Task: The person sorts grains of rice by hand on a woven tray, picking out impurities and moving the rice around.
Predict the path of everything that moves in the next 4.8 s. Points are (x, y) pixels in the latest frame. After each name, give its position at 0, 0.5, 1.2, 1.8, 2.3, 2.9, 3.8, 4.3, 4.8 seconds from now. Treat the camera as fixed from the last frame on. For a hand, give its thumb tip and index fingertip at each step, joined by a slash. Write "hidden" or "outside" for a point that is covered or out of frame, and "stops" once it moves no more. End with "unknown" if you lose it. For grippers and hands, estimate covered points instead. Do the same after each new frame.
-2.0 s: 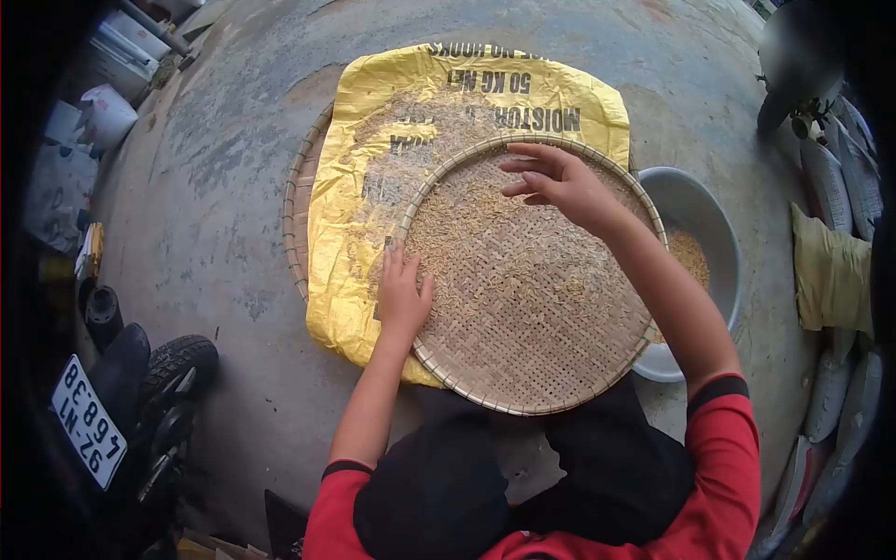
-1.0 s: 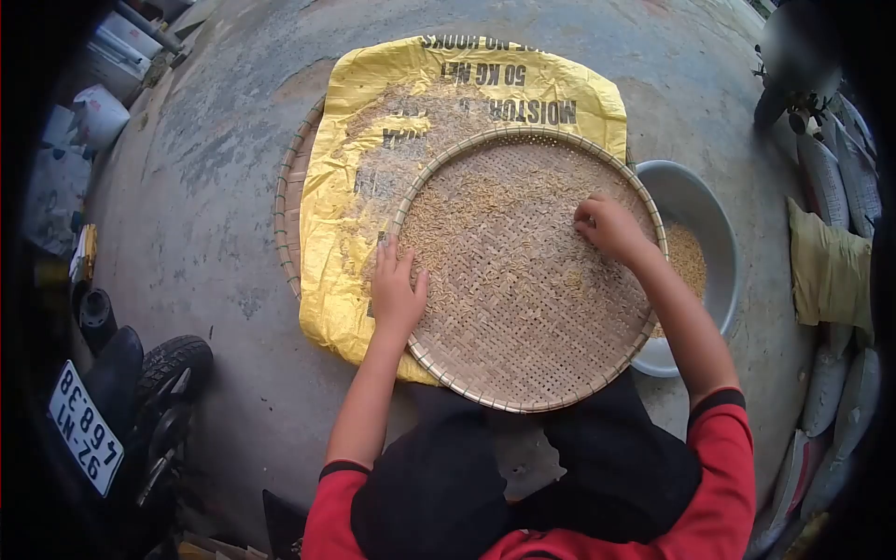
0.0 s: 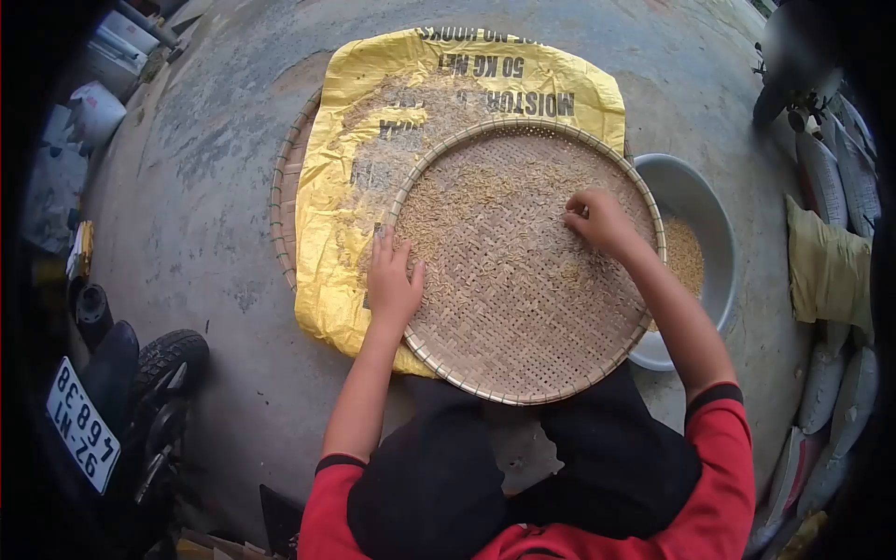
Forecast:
right hand: (570, 217)/(572, 211) (517, 196)/(507, 181) (594, 220)/(593, 209) (606, 241)/(605, 233) (598, 240)/(601, 237) (573, 211)/(569, 191) (595, 265)/(594, 253) (588, 255)/(588, 250) (561, 218)/(556, 209)

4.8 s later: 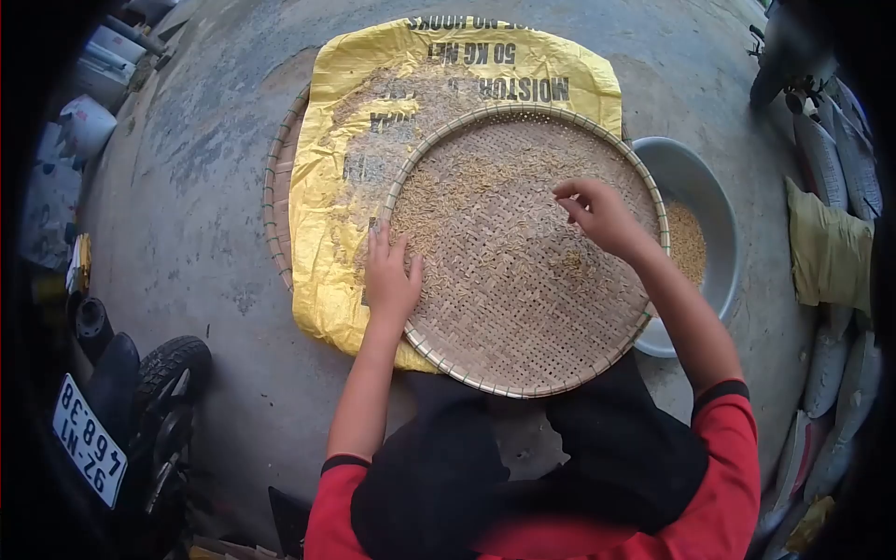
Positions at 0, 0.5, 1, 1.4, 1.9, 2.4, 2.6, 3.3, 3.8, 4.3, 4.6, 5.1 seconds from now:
right hand: (560, 205)/(555, 196) (600, 210)/(597, 203) (584, 212)/(578, 206) (616, 201)/(614, 187) (531, 333)/(517, 310) (598, 224)/(596, 214) (575, 202)/(576, 195) (552, 163)/(554, 158) (567, 202)/(567, 197) (568, 196)/(567, 192) (545, 153)/(532, 143) (563, 202)/(560, 195)

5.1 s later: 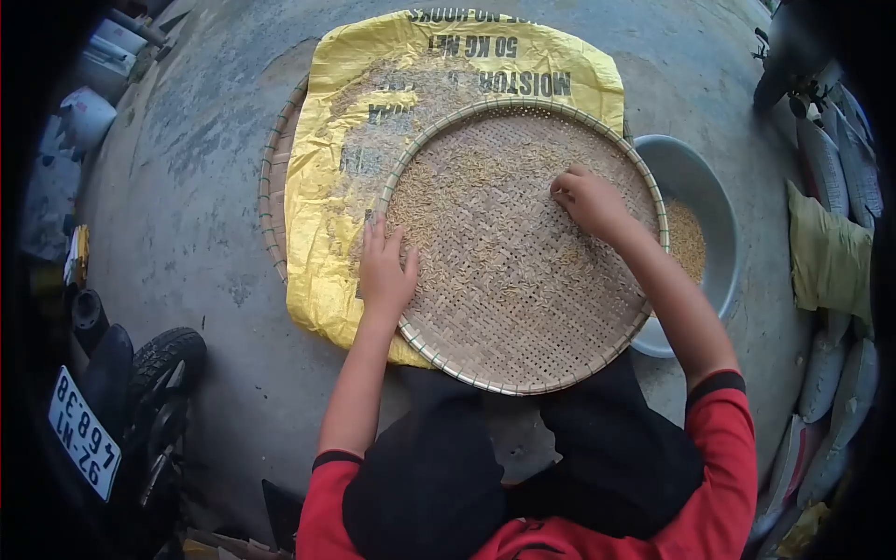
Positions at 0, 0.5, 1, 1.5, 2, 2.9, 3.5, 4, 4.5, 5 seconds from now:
right hand: (562, 198)/(559, 191) (542, 172)/(538, 168) (546, 201)/(545, 193) (536, 268)/(535, 265) (538, 260)/(536, 257) (581, 219)/(576, 209) (595, 274)/(595, 267) (604, 268)/(609, 262) (655, 259)/(657, 243) (608, 288)/(613, 277)

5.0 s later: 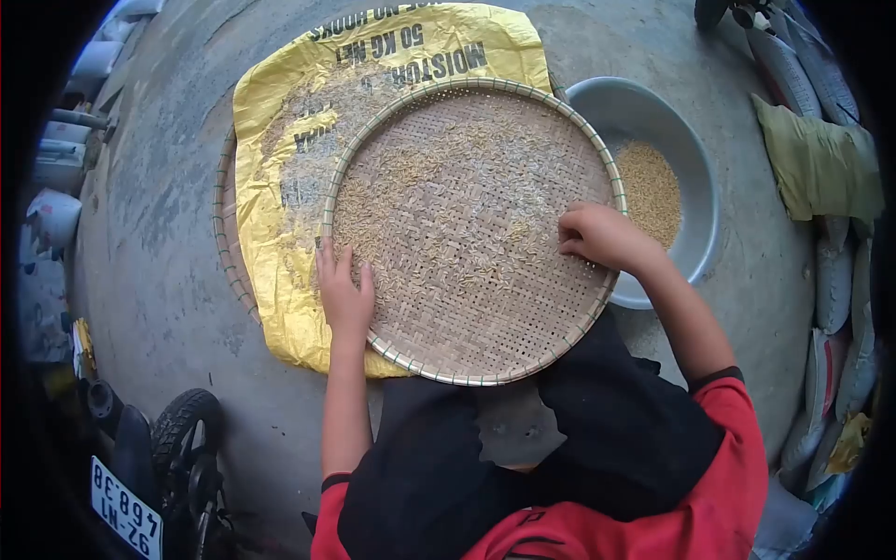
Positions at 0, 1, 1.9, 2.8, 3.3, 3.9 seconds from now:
right hand: (567, 254)/(571, 242) (568, 244)/(572, 234) (617, 210)/(621, 202) (579, 256)/(589, 246) (650, 206)/(661, 195) (589, 260)/(589, 244)

